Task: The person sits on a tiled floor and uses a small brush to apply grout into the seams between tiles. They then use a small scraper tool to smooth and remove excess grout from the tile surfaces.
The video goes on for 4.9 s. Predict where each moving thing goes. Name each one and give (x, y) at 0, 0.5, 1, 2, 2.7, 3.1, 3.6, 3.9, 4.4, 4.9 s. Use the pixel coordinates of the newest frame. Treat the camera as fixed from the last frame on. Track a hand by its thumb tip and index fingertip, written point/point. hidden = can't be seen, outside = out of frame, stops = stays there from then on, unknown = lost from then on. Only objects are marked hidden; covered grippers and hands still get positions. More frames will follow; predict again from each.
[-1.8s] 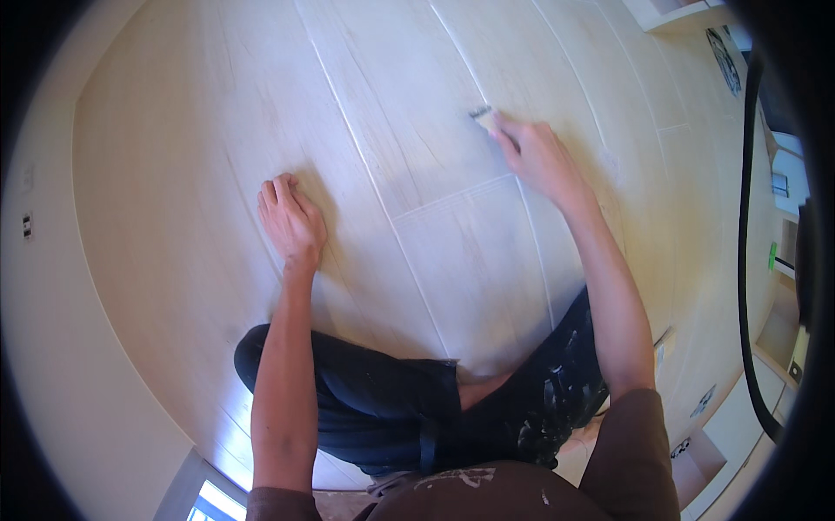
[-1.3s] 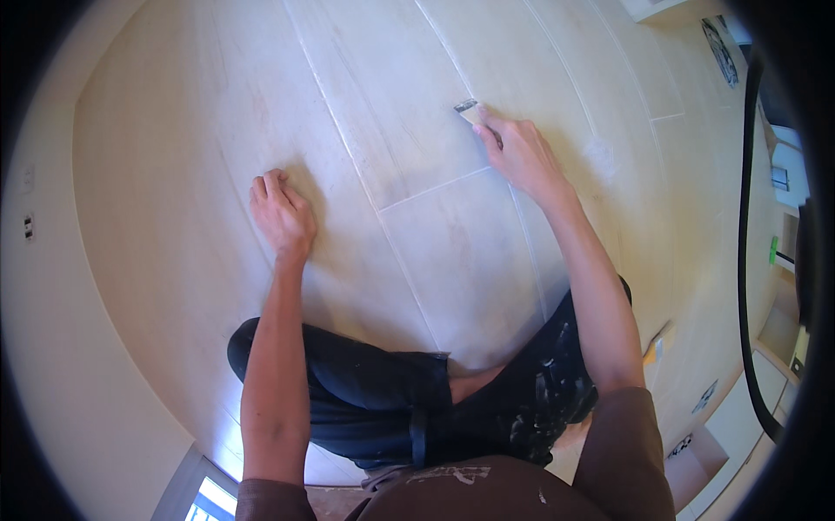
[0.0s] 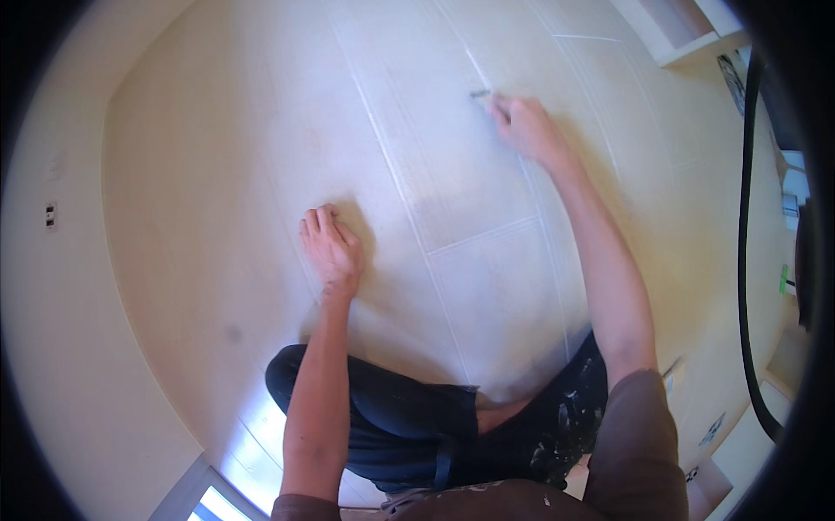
small cream-handled scraper: (491, 104) (547, 232) (532, 212) (474, 71) (425, 315) (277, 322) (280, 295) (245, 280) (249, 288) (251, 286)
wide paintbrush with orange and black handle: (671, 379) (671, 379) (671, 379) (671, 379) (671, 379) (660, 375) (667, 360) (662, 337) (410, 421) (391, 219)
left hand: (331, 223)/(333, 212) (329, 218)/(330, 207) (326, 218)/(329, 208) (341, 227)/(343, 215) (425, 321)/(438, 318) (290, 326)/(289, 315) (296, 317)/(293, 305) (260, 303)/(248, 295) (267, 310)/(255, 301) (269, 312)/(256, 303)
right hand: (491, 111)/(492, 110) (547, 239)/(547, 215) (536, 226)/(538, 205) (476, 74)/(477, 69) (581, 334)/(581, 319) (640, 367)/(653, 365) (657, 365)/(658, 364) (661, 339)/(673, 322) (434, 372)/(425, 352) (415, 174)/(418, 160)

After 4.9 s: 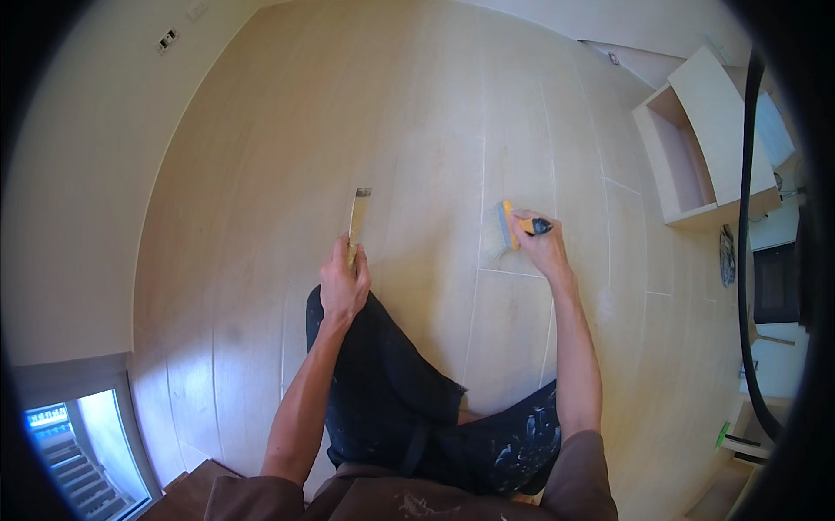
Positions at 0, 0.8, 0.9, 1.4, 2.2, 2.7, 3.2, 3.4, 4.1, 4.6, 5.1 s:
small cream-handled scraper: (357, 221) (358, 224) (361, 224) (364, 225) (266, 276) (260, 282) (265, 286) (265, 283) (324, 209) stops
wide paintbrush with orange and black handle: (513, 227) (544, 232) (505, 270) (525, 211) (540, 197) (542, 189) (506, 168) (507, 130) (523, 150) (497, 102) (496, 97)
left hand: (359, 249)/(349, 237) (360, 252)/(350, 240) (361, 254)/(352, 241) (365, 255)/(357, 244) (279, 293)/(265, 284) (271, 298)/(258, 293) (275, 301)/(263, 296) (274, 300)/(263, 295) (329, 241)/(315, 216) stops
right hand: (514, 219)/(515, 213) (542, 228)/(540, 225) (505, 267)/(501, 261) (525, 207)/(525, 204) (539, 199)/(535, 198) (545, 198)/(542, 198) (507, 181)/(509, 180) (504, 134)/(508, 139) (528, 155)/(525, 158) (499, 117)/(501, 118) (498, 106)/(502, 113)

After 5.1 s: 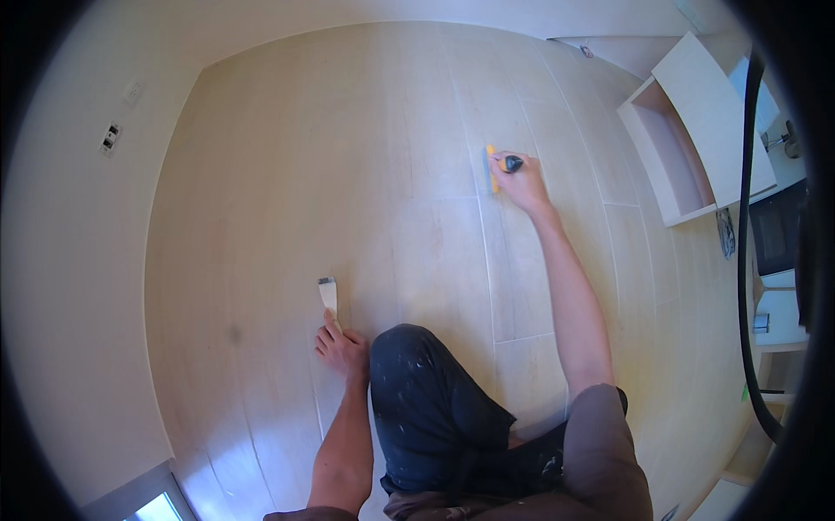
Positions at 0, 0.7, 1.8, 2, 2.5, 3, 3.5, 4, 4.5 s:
wide paintbrush with orange and black handle: (494, 168) (497, 208) (523, 268) (505, 321) (516, 348) (480, 307) (610, 276) (567, 215) (562, 186)
right hand: (491, 160)/(495, 165) (497, 203)/(497, 203) (528, 271)/(525, 265) (508, 322)/(508, 314) (524, 352)/(520, 343) (495, 306)/(491, 299) (616, 273)/(614, 268) (569, 210)/(568, 211) (563, 182)/(564, 183)

